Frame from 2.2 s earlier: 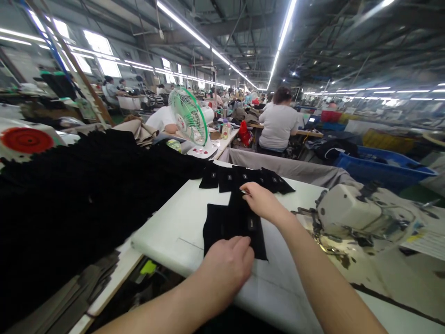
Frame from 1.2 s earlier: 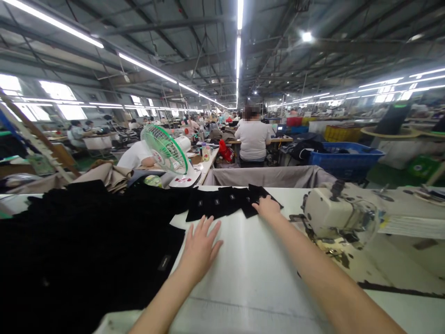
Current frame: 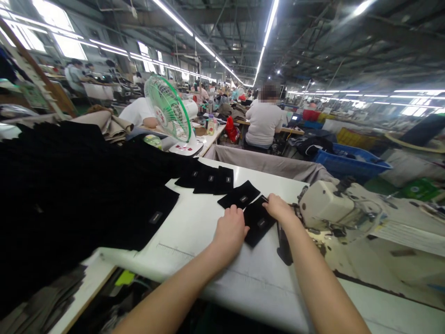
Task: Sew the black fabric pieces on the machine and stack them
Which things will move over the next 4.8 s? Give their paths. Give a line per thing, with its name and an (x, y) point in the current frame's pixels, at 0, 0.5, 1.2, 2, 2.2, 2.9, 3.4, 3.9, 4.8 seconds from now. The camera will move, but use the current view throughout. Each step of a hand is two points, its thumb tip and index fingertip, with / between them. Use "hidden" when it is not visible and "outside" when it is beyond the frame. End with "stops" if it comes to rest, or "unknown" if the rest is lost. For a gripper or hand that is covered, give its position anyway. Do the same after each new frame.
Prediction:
black fabric piece with label: (258, 222) (243, 197) (233, 171) (154, 207) hidden hidden hidden hidden hidden
black fabric piece with label: (240, 197) (241, 195) (231, 172) (155, 208) hidden hidden hidden hidden hidden
black fabric piece with label: (225, 181) (225, 181) (225, 181) (225, 181) (225, 181) (225, 186) (228, 184) (213, 187) (179, 168)
black fabric piece with label: (208, 180) (208, 180) (208, 180) (208, 180) (208, 180) (208, 180) (208, 180) (206, 187) (177, 166)
black fabric piece with label: (191, 174) (191, 174) (191, 174) (191, 174) (191, 174) (191, 174) (191, 174) (191, 174) (176, 166)
small metal thread snips: (265, 199) hidden hidden (181, 174) hidden hidden hidden hidden hidden
left hand: (245, 228)/(241, 218) (229, 200)/(225, 198) (227, 178)/(228, 178) (141, 220)/(130, 230) (137, 219)/(123, 211) (224, 195)/(218, 188) (222, 193)/(217, 193) (201, 196)/(197, 187) (172, 175)/(175, 173)
right hand: (262, 205)/(267, 201) (250, 186)/(254, 183) (230, 157)/(232, 155) (167, 186)/(174, 184) (189, 174)/(192, 173) (228, 167)/(230, 166) (223, 170)/(225, 168) (212, 167)/(214, 165) (182, 159)/(184, 155)

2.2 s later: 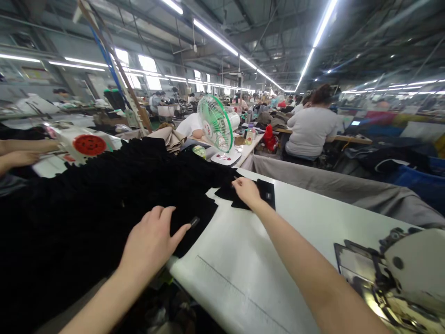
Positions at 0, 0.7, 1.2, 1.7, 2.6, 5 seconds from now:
black fabric piece with label: (266, 194) (268, 201) (270, 200) (253, 201) (221, 177) hidden
black fabric piece with label: (242, 199) (242, 199) (242, 199) (248, 201) (220, 175) hidden
black fabric piece with label: (227, 189) (227, 189) (227, 189) (227, 189) (219, 174) hidden
left hand: (185, 224)/(175, 213) (265, 212)/(258, 202) (263, 209)/(258, 208) (240, 209)/(236, 197) (214, 183)/(217, 181) unknown
right hand: (230, 184)/(233, 183) (270, 179)/(271, 177) (264, 182)/(265, 179) (252, 178)/(254, 175) (223, 166)/(225, 163) unknown

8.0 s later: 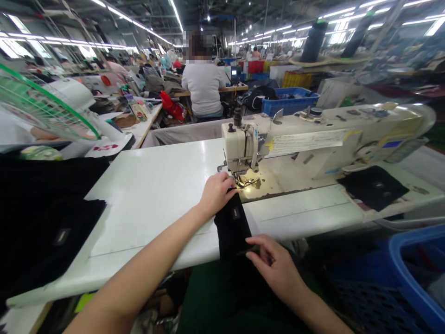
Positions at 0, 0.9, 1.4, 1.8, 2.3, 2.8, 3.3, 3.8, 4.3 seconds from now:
black fabric piece with label: (232, 225) (232, 214) (231, 214) (232, 212) (231, 201) (232, 201) (231, 196) (228, 184) (223, 172)
small metal thread snips: (249, 250) (252, 248) (253, 247) (250, 237) (258, 251) (253, 237) (249, 225) (246, 215) hidden
left hand: (237, 190)/(234, 189) (236, 186)/(237, 186) (234, 186)/(236, 186) (232, 186)/(235, 183) (238, 241)/(249, 231) (238, 243)/(250, 234) (241, 237)/(249, 229) (238, 218)/(243, 210) (235, 198)/(240, 193)
right hand: (250, 250)/(245, 244) (255, 236)/(246, 233) (257, 236)/(246, 235) (257, 234)/(247, 234) (263, 239)/(247, 230) (259, 236)/(248, 230) (255, 228)/(247, 227) (249, 210)/(242, 208) (243, 193)/(239, 191)

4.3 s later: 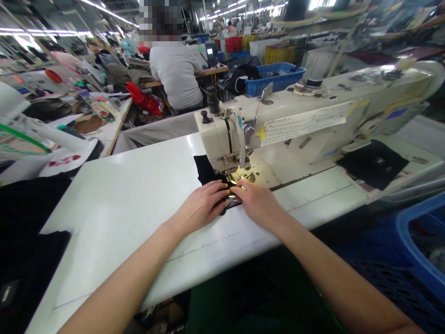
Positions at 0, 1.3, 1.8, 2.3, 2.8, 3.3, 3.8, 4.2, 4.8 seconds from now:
stack of black fabric pieces: (19, 283) (19, 283) (19, 283) (19, 283) (19, 283) (19, 283) (19, 283) (21, 317) (74, 299)
black fabric piece with label: (210, 173) (201, 173) (195, 211) (189, 219) (175, 229) (149, 253) outside hidden hidden
small metal thread snips: hidden hidden hidden hidden (169, 179) (146, 193) (78, 227) (23, 254) (60, 270)
left hand: (227, 202)/(232, 196) (214, 197)/(223, 188) (203, 247)/(216, 235) (191, 264)/(204, 251) (173, 289)/(185, 273) (135, 321)/(152, 300) outside outside (27, 330)/(36, 305)
right hand: (237, 195)/(231, 192) (246, 201)/(243, 199) (210, 199)/(203, 197) (176, 191)/(181, 184) (168, 194)/(174, 190) (141, 212)/(148, 208) outside outside/(11, 269) (40, 290)/(1, 304)

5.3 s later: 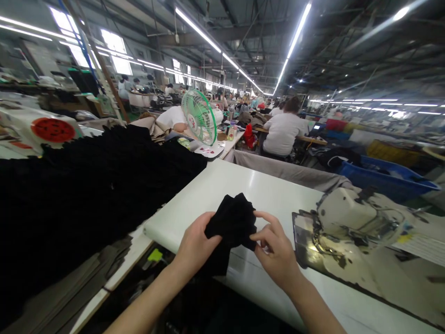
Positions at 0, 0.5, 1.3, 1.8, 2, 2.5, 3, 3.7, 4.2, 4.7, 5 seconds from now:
stack of black fabric pieces: (228, 230) (235, 234) (239, 237) (236, 232) (236, 232) (240, 240) (242, 241) (239, 244) (237, 245) (241, 246) (244, 250)
small metal thread snips: (266, 248) (277, 267) (272, 280) (278, 274) (282, 270) hidden hidden (277, 271) (269, 288) (287, 275) (293, 279)
left hand: (216, 233)/(221, 219) (220, 238)/(227, 221) (229, 237)/(230, 227) (223, 236)/(228, 223) (223, 236)/(228, 222) (221, 242)/(232, 229) (217, 240)/(232, 227) (217, 243)/(230, 231) (224, 241)/(226, 228) (233, 242)/(230, 232) (240, 242)/(234, 238)
right hand: (261, 242)/(253, 244) (272, 249)/(263, 251) (271, 260)/(259, 258) (271, 253)/(262, 255) (263, 260)/(268, 237) (265, 244)/(261, 238) (274, 251)/(263, 246) (265, 252)/(260, 241) (266, 263)/(255, 253) (276, 252)/(280, 239) (263, 267)/(272, 247)

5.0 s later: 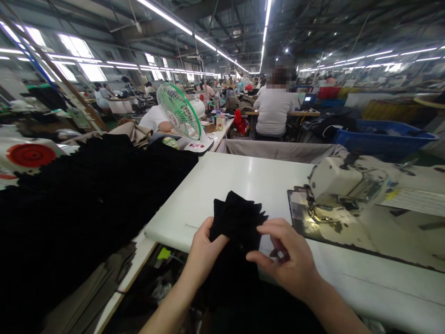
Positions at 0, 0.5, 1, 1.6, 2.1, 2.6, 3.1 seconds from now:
small metal thread snips: (280, 255) (270, 259) (264, 264) (264, 268) (278, 257) (267, 252) (280, 251)
left hand: (231, 230)/(227, 227) (232, 233)/(228, 229) (225, 235)/(222, 228) (222, 235)/(220, 227) (221, 237)/(220, 227) (222, 246)/(226, 234) (215, 242)/(220, 229)
right hand: (253, 250)/(258, 229) (247, 272)/(251, 221) (270, 246)/(251, 241) (265, 248)/(248, 244) (256, 249)/(259, 228) (261, 237)/(251, 231) (262, 258)/(254, 217)

